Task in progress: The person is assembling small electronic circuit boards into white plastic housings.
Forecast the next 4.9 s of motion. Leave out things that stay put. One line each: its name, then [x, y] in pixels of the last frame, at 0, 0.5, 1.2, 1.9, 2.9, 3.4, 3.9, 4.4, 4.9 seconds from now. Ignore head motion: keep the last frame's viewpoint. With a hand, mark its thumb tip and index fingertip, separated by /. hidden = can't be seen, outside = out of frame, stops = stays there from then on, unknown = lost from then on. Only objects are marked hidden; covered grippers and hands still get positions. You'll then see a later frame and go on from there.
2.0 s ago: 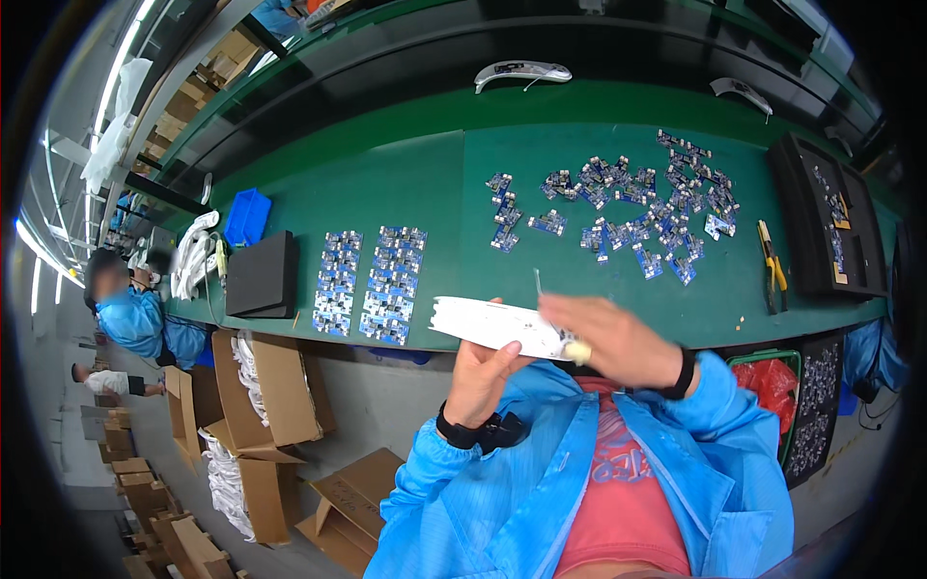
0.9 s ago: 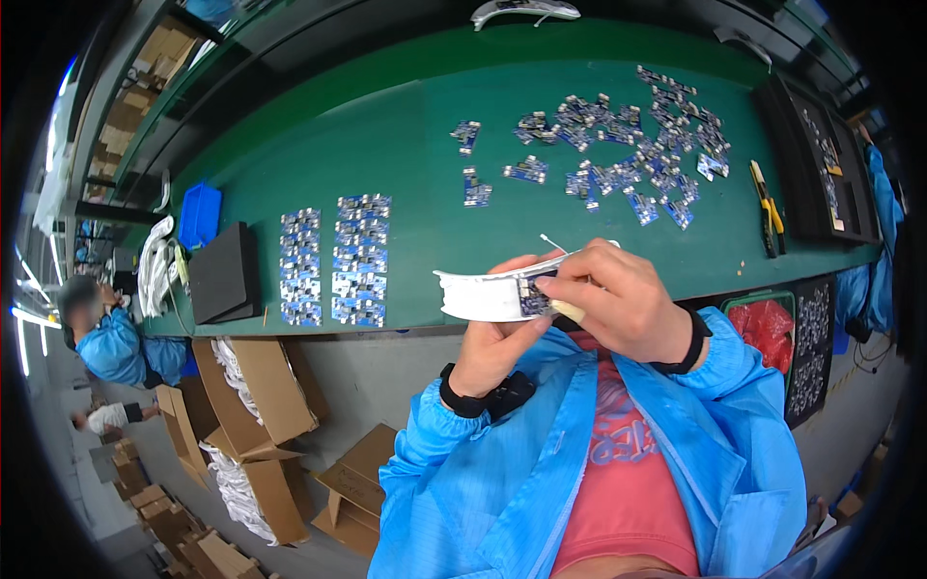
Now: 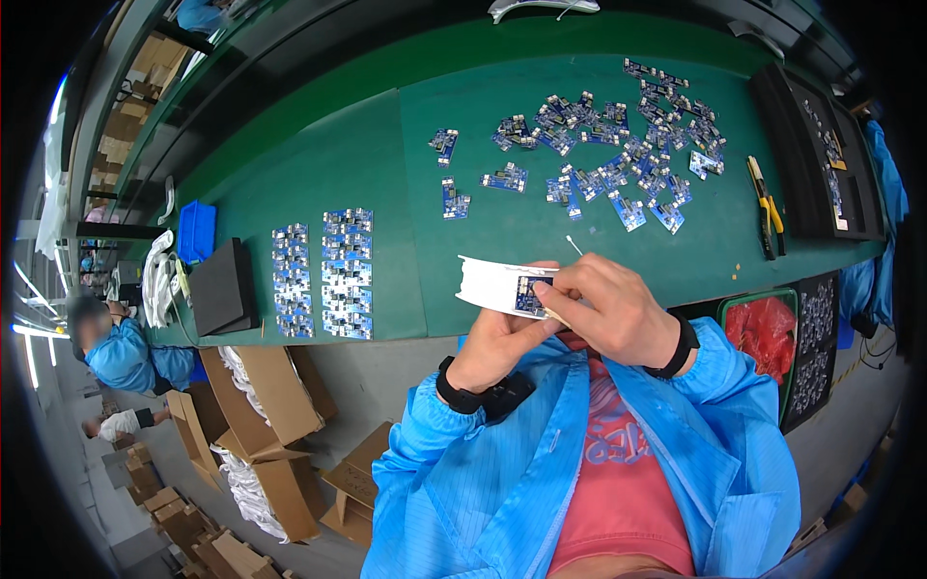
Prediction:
white plastic housing: [527, 289] [538, 289] [591, 311] [379, 51] [346, 27] stops
small blue circuit board: [535, 295] [548, 296] [574, 297] [377, 67] [363, 23] stops
blue circuit board panel: [346, 274] [346, 274] [346, 274] hidden [345, 251] [408, 249] [395, 262] [373, 273] [373, 273]
blue circuit board panel section: hidden hidden hidden hidden hidden hidden [438, 195] [488, 223] [535, 204]
left hand: [558, 327]/[553, 265] [560, 317]/[558, 264] [529, 286]/[545, 259] [375, 86]/[398, 75] [376, 282]/[330, 258] [434, 288]/[407, 225] [422, 279]/[400, 223] [453, 236]/[460, 232] [502, 218]/[506, 211]
right hand: [564, 312]/[546, 290] [571, 307]/[559, 285] [596, 278]/[583, 251] [617, 188]/[608, 151] [598, 213]/[583, 204] [462, 224]/[451, 178] [461, 217]/[454, 173] [506, 253]/[494, 203] [544, 233]/[535, 207]

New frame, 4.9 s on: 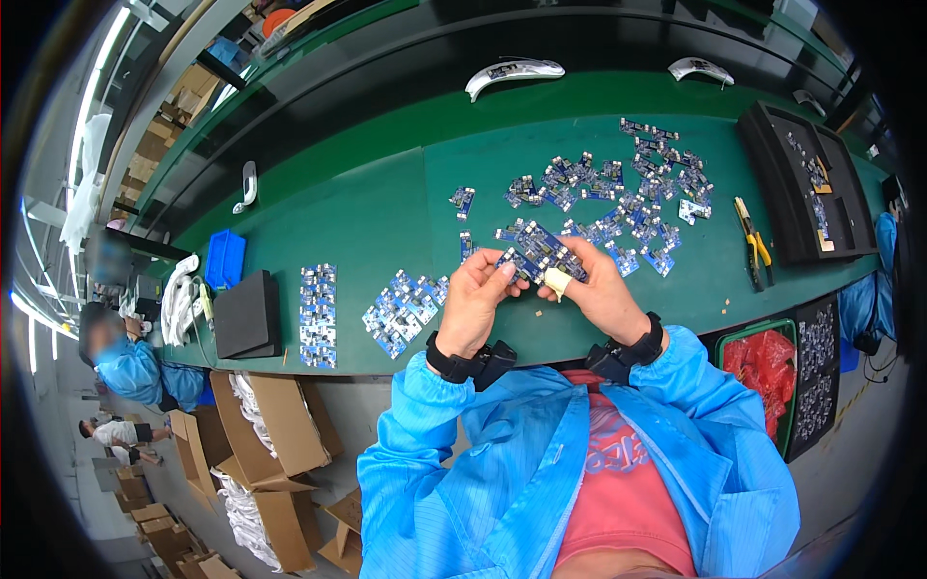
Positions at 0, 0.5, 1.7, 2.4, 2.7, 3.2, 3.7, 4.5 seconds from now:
blue circuit board panel: [404, 311] [404, 311] [404, 311] [404, 311] [404, 311] [404, 311] [421, 312] [448, 298]
blue circuit board panel section: [540, 253] [536, 260] [528, 249] [537, 296] [548, 287] hidden hidden hidden
left hand: [512, 265]/[515, 260] [506, 254]/[513, 249] [519, 255]/[524, 255] [524, 286]/[530, 293] [531, 268]/[541, 279] [447, 227]/[431, 200] [429, 330]/[404, 274] [450, 277]/[442, 268]
right hand: [548, 278]/[540, 256] [555, 253]/[543, 263] [538, 228]/[530, 229] [532, 275]/[536, 278] [553, 268]/[551, 272] [747, 356]/[757, 356] [528, 307]/[520, 264] [487, 278]/[489, 260]

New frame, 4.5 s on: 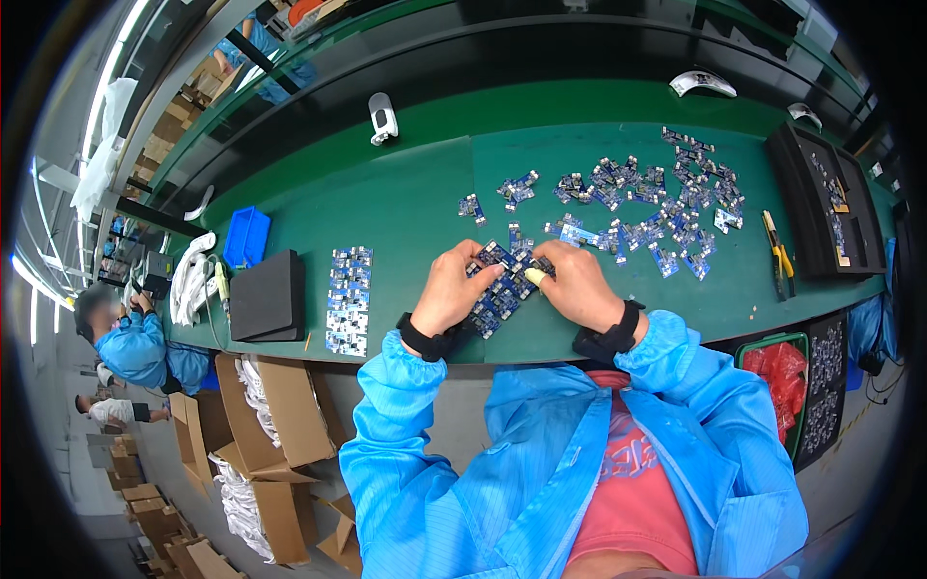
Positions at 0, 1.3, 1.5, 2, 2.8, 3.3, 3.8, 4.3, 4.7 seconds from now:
blue circuit board panel: [501, 287] [474, 282] stops
small blue circuit board: hidden [561, 271] [575, 264] [588, 251] [534, 241] [579, 275] [613, 291] [636, 304] [656, 307]
small blue circuit board: hidden [594, 311] [598, 312] [619, 292] [571, 231] [579, 239] stops
left hand: [497, 268]/[488, 259] [580, 296]/[583, 280] [591, 292]/[596, 277] [601, 269]/[605, 255] [545, 247]/[546, 235] [567, 266]/[573, 263] [603, 286]/[609, 282] [627, 282]/[641, 296] [653, 293]/[665, 299]
right hand: [535, 272]/[537, 253] [591, 287]/[594, 295] [606, 286]/[605, 294] [744, 350]/[755, 347] [594, 217]/[590, 187] [598, 260]/[587, 250] [621, 270]/[618, 273] [648, 280]/[647, 283] [783, 348]/[787, 334]

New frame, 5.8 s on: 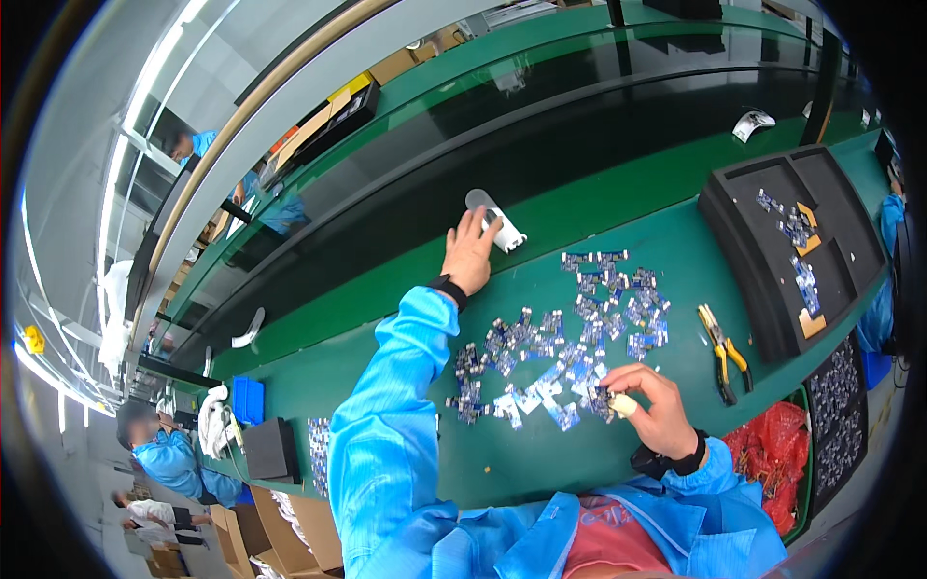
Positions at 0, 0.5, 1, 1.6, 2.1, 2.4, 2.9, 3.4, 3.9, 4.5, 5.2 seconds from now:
white plastic housing: [494, 220] [457, 196] [495, 462] [431, 531] [428, 513] [435, 509] [462, 497] [463, 473] [420, 241] [453, 221] [453, 221]
white plastic housing: [251, 329] [251, 329] [251, 329] [251, 329] [251, 329] [251, 329] [251, 329] [251, 329] [251, 329] [311, 287] [307, 336]
small blue circuit board: [604, 401] [639, 376] [549, 470] [472, 502] [470, 492] [472, 489] [479, 482] [472, 469] [407, 241] [439, 221] [439, 221]
left hand: [485, 261]/[497, 222] [435, 205]/[439, 178] [483, 451]/[484, 396] [481, 508]/[475, 452] [485, 497]/[488, 448] [481, 484]/[492, 443] [484, 459]/[495, 435] [473, 443]/[483, 420] [409, 232]/[420, 229] [309, 301]/[307, 287] [349, 335]/[354, 321]
right hand: [615, 401]/[614, 389] [645, 379]/[646, 368] [575, 458]/[575, 444] [520, 493]/[501, 483] [511, 491]/[491, 479] [512, 483]/[496, 472] [525, 453]/[516, 434] [536, 443]/[529, 424] [579, 383]/[573, 375] [592, 381]/[583, 377] [572, 397]/[567, 386]

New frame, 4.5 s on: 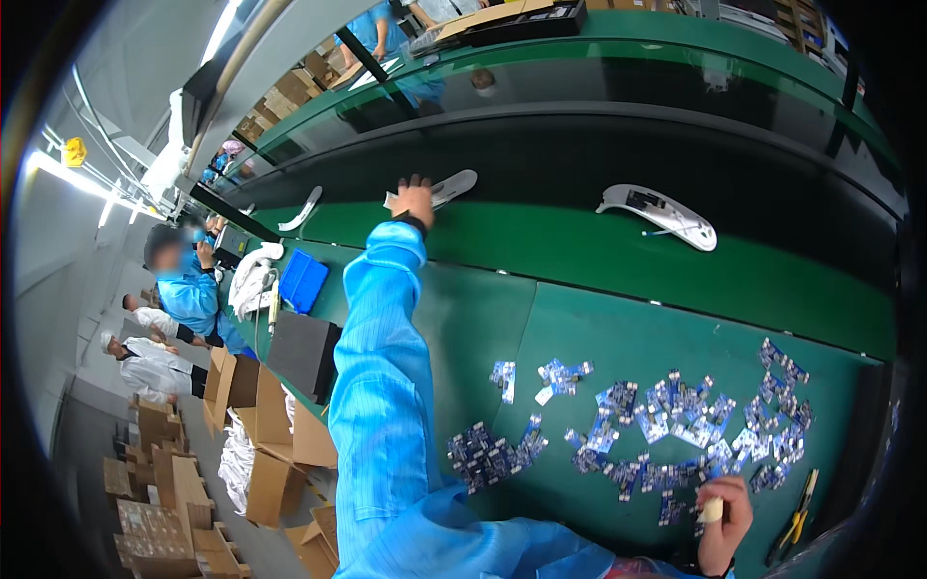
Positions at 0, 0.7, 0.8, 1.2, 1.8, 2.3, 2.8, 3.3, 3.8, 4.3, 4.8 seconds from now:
white plastic housing: [437, 191] [408, 445] outside outside [484, 576] [494, 550] [545, 554] [550, 556] [551, 564] [557, 557] [570, 294]
small blue circuit board: [581, 482] [581, 482] [581, 482] [581, 482] [562, 512] [533, 559] outside outside outside outside [562, 254]
left hand: [421, 201]/[425, 184] [485, 300]/[497, 281] [501, 421]/[528, 399] outside/[533, 572] [496, 573]/[512, 522] [496, 568]/[511, 520] outside/[575, 542] [540, 568]/[570, 538] [543, 554]/[571, 529] [547, 530]/[571, 506] [546, 189]/[557, 184]
right hand: [712, 498]/[708, 489] [696, 515]/[701, 503] [662, 543]/[676, 531] outside [595, 512]/[600, 490] [588, 532]/[588, 521] outside outside/[553, 576] [589, 578]/[597, 562] [605, 549]/[617, 523] [677, 498]/[678, 481]

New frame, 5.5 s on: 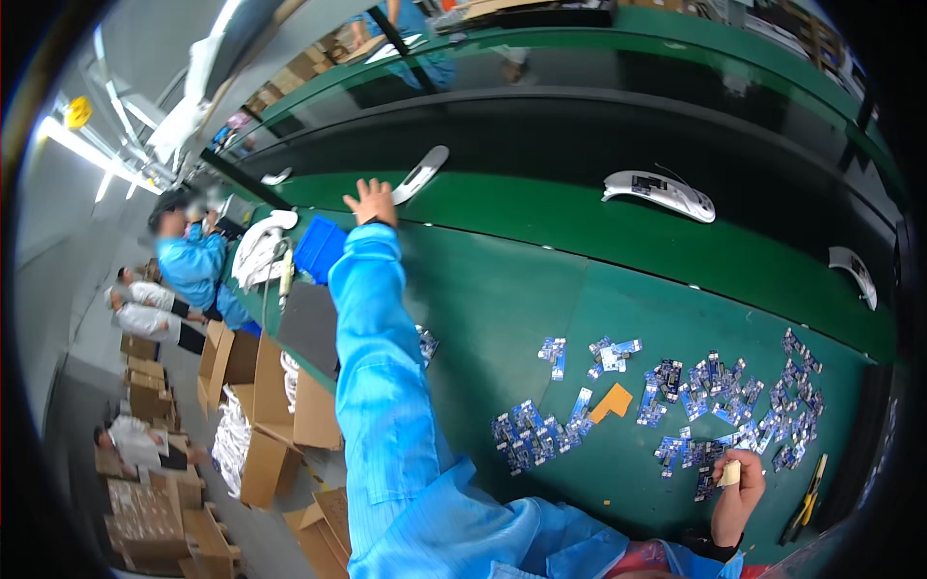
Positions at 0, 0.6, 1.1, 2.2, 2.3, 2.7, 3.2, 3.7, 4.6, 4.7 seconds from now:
white plastic housing: [419, 175] [497, 280] [577, 532] [565, 529] [567, 522] [536, 506] [523, 505] [547, 536] [599, 545] [601, 541]
small blue circuit board: hidden hidden [660, 457] [660, 457] [660, 457] [660, 457] [660, 457] [643, 482] [598, 558] [601, 553]
left hand: [385, 197]/[386, 186] [409, 308]/[430, 308] [513, 517]/[535, 520] [569, 549]/[595, 522] [567, 542]/[593, 512] [528, 528]/[549, 484] [510, 523]/[523, 478] [542, 560]/[555, 516] [596, 571]/[623, 533] [596, 567]/[621, 530]
right hand: [731, 465]/[730, 456] [674, 512]/[677, 500] [618, 557]/[630, 530] [628, 534]/[634, 528] [631, 523]/[639, 516] [631, 414]/[625, 403] [662, 484]/[664, 466] [656, 496]/[656, 484] [609, 572]/[611, 561] [610, 568]/[614, 556]

